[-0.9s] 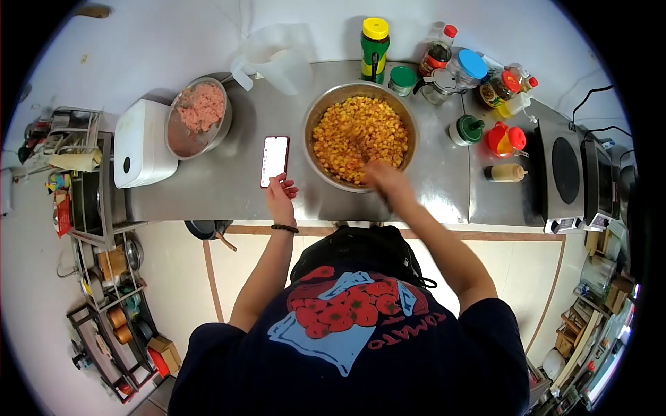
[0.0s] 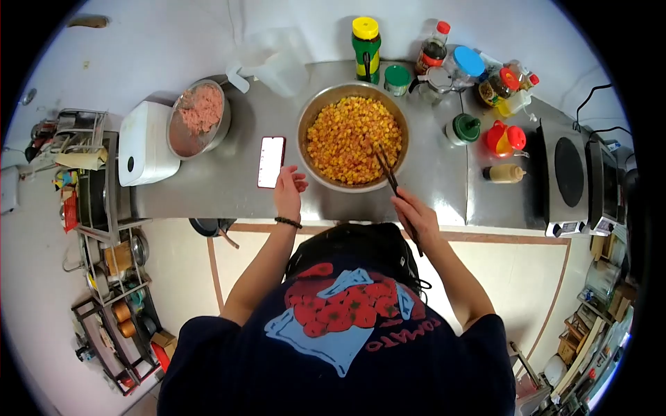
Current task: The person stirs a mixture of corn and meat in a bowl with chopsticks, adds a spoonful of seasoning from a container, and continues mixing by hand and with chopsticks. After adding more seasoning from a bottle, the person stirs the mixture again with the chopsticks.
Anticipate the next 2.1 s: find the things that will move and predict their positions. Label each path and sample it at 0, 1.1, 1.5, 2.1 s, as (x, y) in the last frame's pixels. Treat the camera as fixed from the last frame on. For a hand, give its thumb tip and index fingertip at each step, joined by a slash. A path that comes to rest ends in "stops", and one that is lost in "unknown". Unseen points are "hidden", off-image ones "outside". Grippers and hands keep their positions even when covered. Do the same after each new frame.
pair of long dark chopsticks: (400, 198) (387, 177) (410, 177) (434, 187)
left hand: (283, 168)/(297, 168) (320, 132)/(362, 141) (292, 129)/(349, 124) (358, 170)/(351, 148)
right hand: (400, 208)/(396, 198) (394, 208)/(388, 192) (407, 197)/(406, 176) (432, 191)/(429, 180)

